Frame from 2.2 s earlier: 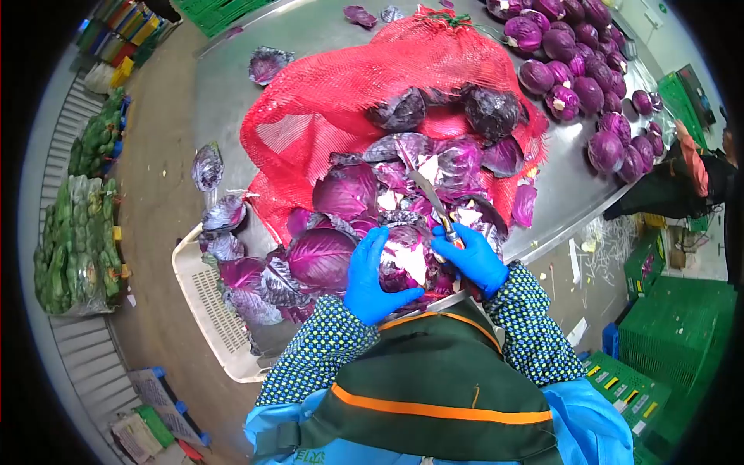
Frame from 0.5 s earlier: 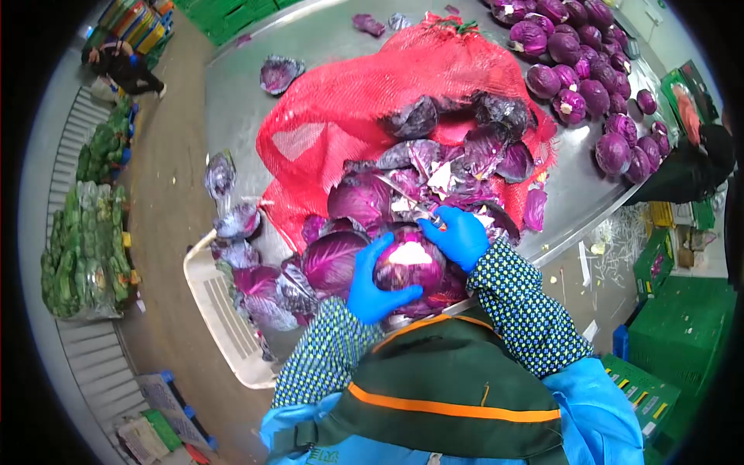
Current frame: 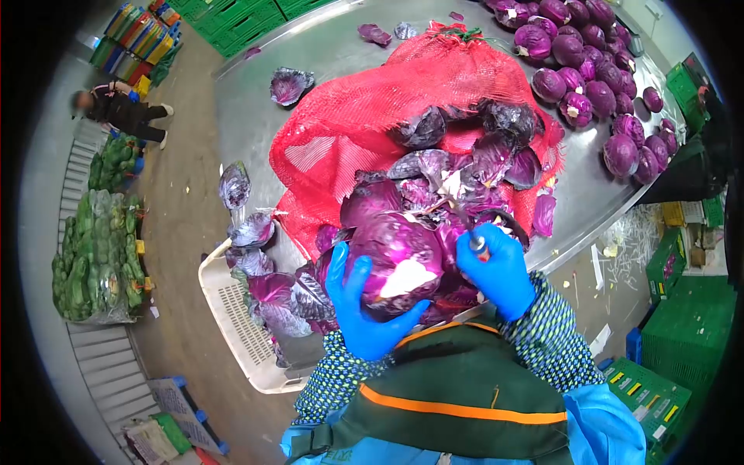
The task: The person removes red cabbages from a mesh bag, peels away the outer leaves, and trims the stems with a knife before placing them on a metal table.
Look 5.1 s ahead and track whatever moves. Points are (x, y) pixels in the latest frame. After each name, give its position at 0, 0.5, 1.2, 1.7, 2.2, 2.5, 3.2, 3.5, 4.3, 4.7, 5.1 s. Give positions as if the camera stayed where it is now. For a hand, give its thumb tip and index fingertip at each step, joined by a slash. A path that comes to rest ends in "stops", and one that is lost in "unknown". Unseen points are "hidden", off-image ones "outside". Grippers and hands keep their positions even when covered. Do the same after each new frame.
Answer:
curved knife with red handle: (465, 219) (443, 221) (461, 249) (423, 241) (452, 216) (457, 192) (476, 270) (489, 276) (475, 224) (421, 214) (415, 185)
red cabbage: (393, 262) (382, 264) (411, 261) (418, 256) (432, 261) (425, 261) (423, 256) (427, 258) (420, 265) (430, 275) (436, 276)
left hand: (416, 302)/(364, 257) (344, 289)/(355, 259) (416, 292)/(374, 239) (436, 274)/(390, 233) (446, 289)/(409, 237) (440, 288)/(399, 241) (440, 278)/(394, 237) (442, 281)/(397, 238) (429, 297)/(395, 244) (435, 310)/(415, 252) (443, 314)/(426, 256)
right hand: (457, 247)/(461, 240) (432, 255)/(434, 211) (439, 269)/(436, 248) (458, 266)/(440, 242) (445, 229)/(456, 208) (441, 222)/(449, 214) (487, 279)/(482, 257) (497, 286)/(491, 267) (470, 256)/(480, 228) (420, 228)/(431, 220) (420, 205)/(435, 203)

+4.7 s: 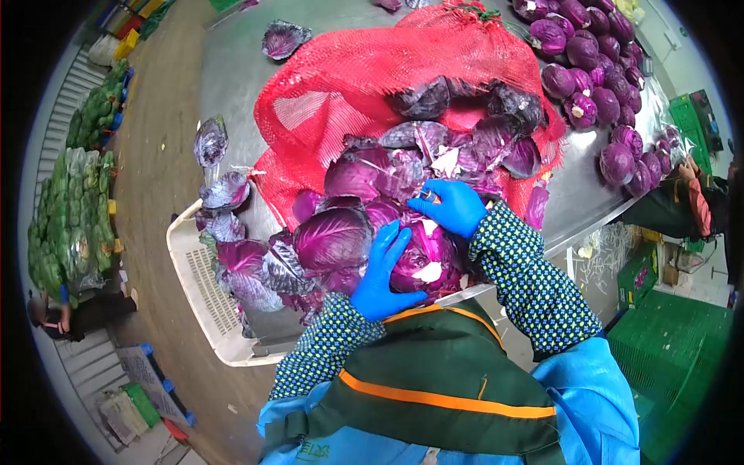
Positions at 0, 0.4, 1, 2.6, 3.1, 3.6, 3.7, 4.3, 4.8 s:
curved knife with red handle: (414, 189) (410, 157) (426, 248) (451, 158) (618, 171) (483, 63) (447, 79) (449, 210) (430, 225)
red cabbage: (418, 256) (425, 258) (399, 265) (308, 238) (629, 136) hidden hidden hidden hidden
red cabbage: (421, 99) (421, 99) (421, 99) (421, 99) (427, 87) (408, 105) (408, 98) (397, 239) (383, 235)
left hand: (421, 295)/(407, 230) (429, 299)/(418, 236) (406, 273)/(371, 230) (280, 243)/(345, 223) (429, 80)/(410, 36) (417, 76)/(386, 73) (417, 75)/(407, 72) (416, 272)/(371, 203) (396, 253)/(363, 200)
right hand: (412, 204)/(424, 196) (414, 180)/(429, 179) (431, 279)/(435, 255) (420, 212)/(394, 154) (647, 159)/(634, 146) (487, 85)/(479, 94) (440, 83)/(438, 84) (459, 248)/(455, 202) (438, 244)/(441, 236)

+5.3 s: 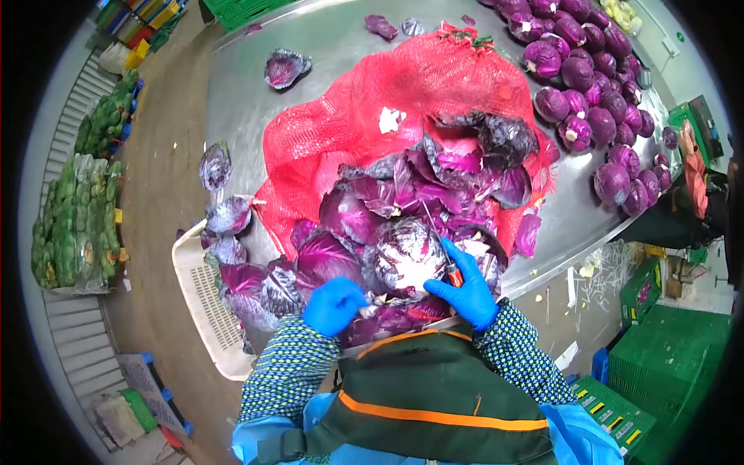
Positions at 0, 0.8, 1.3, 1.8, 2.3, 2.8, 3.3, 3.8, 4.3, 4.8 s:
curved knife with red handle: (442, 244) (469, 237) (475, 234) (470, 245) (476, 204) (412, 229) (393, 218) (411, 189) (421, 256) (391, 220)
red cabbage: (407, 258) (444, 260) (466, 251) (456, 262) (407, 253) (378, 241) (384, 237) (379, 254) (390, 288) (379, 284)
left hand: (356, 300)/(363, 300) (450, 291)/(432, 233) (470, 281)/(455, 229) (457, 282)/(437, 231) (386, 266)/(366, 220) (394, 280)/(339, 239) (408, 257)/(363, 215) (404, 286)/(358, 251) (374, 264)/(369, 260) (391, 305)/(351, 278)
right hand: (428, 287)/(445, 242) (474, 278)/(479, 250) (486, 261)/(484, 239) (478, 278)/(480, 253) (468, 231)/(467, 228) (412, 256)/(418, 227) (430, 244)/(416, 212) (408, 218)/(411, 214) (412, 279)/(411, 243) (383, 227)/(393, 224)

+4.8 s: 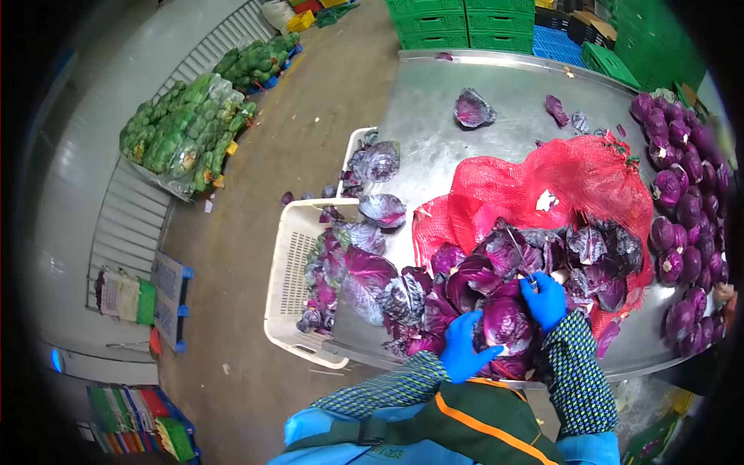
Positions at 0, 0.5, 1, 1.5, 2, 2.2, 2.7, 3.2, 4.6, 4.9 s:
curved knife with red handle: (529, 279) (652, 283) (573, 309) (561, 294) (574, 274) (588, 279) (573, 313) (569, 273) (611, 299) (569, 290)
red cabbage: (505, 324) (523, 323) (538, 314) (545, 316) (528, 318) (532, 305) (527, 298) (519, 302) (507, 310) (522, 311)
large veined cabbage leaf: hidden (565, 274) (590, 260) stops
left hand: (498, 346)/(479, 311) (515, 349)/(529, 278) (530, 338)/(532, 285) (546, 338)/(547, 286) (516, 345)/(520, 286) (520, 347)/(531, 300) (518, 340)/(528, 297) (511, 343)/(515, 294) (480, 302)/(494, 291) (503, 349)/(509, 273)
right hand: (521, 282)/(528, 283) (638, 292)/(642, 285) (571, 340)/(584, 313) (570, 325)/(571, 304) (562, 293)/(558, 298) (574, 296)/(569, 296) (558, 313)/(566, 297) (552, 308)/(559, 300) (574, 312)/(582, 307) (543, 331)/(562, 297)

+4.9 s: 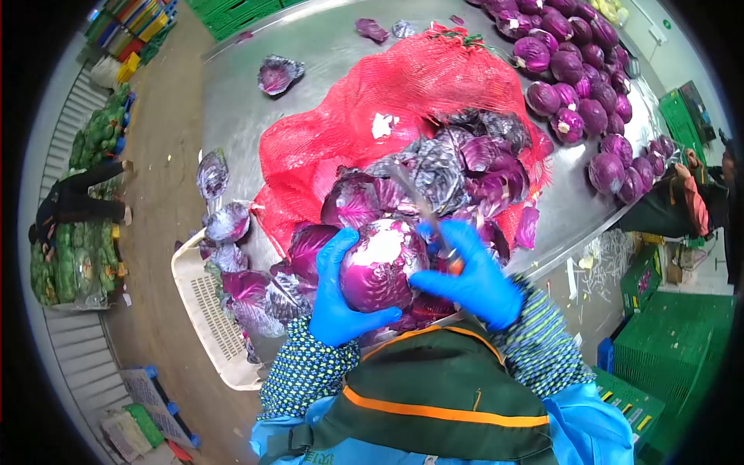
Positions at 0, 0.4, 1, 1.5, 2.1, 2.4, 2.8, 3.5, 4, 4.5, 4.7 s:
curved knife with red handle: (428, 219) (458, 229) (412, 254) (430, 231) (429, 252) (453, 214) (427, 280) (434, 216) (445, 196) (418, 194) (358, 210)
red cabbage: (384, 267) (399, 271) (401, 268) (398, 271) (406, 280) (398, 297) (361, 267) (366, 270) (367, 277) (364, 301) (352, 305)
left hand: (393, 312)/(348, 234) (411, 313)/(379, 248) (418, 292)/(380, 241) (412, 298)/(376, 246) (420, 311)/(399, 261) (406, 335)/(378, 273) (386, 306)/(321, 246) (394, 312)/(345, 268) (376, 324)/(317, 254) (341, 317)/(349, 233) (310, 291)/(340, 229)
right hand: (417, 280)/(423, 230) (447, 275)/(453, 258) (442, 287)/(428, 263) (433, 246)/(439, 211) (422, 263)/(431, 230) (441, 224)/(446, 222) (454, 292)/(439, 268) (425, 264)/(427, 258) (442, 231)/(450, 230) (406, 230)/(400, 232) (375, 239)/(360, 228)

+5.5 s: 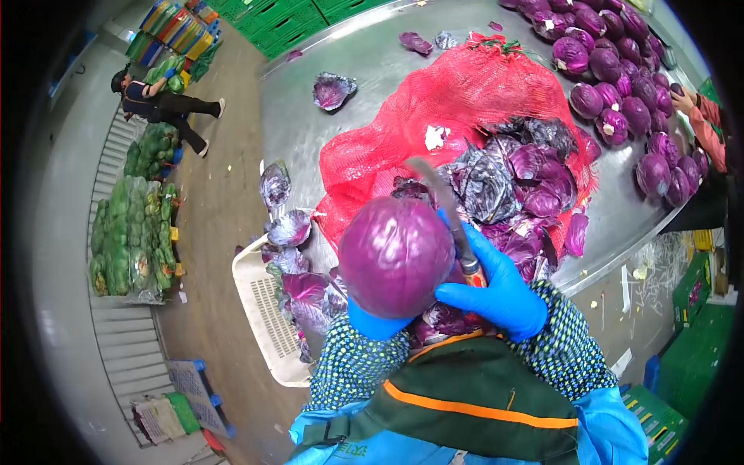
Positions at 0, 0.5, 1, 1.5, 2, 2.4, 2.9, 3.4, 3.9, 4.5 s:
curved knife with red handle: (453, 227) (500, 249) (471, 279) (503, 241) (453, 258) (481, 251) (484, 274) (465, 224) (463, 277) (481, 276)
red cabbage: (395, 256) (443, 270) (456, 281) (455, 282) (448, 275) (451, 278) (415, 265) (414, 260) (412, 261) (421, 260)
left hand: (377, 236)/(400, 219) (408, 263)/(420, 224) (470, 311)/(436, 259) (472, 316)/(438, 264) (459, 295)/(422, 253) (469, 310)/(431, 259) (442, 310)/(384, 249) (445, 305)/(379, 251) (430, 292)/(370, 246) (434, 291)/(378, 243)
right hand: (448, 278)/(444, 221) (489, 274)/(475, 236) (499, 310)/(490, 282) (498, 253)/(503, 226) (483, 286)/(471, 265) (475, 260)/(487, 239) (489, 284)/(481, 259) (465, 272)/(463, 237) (490, 291)/(479, 260) (505, 284)/(493, 262)

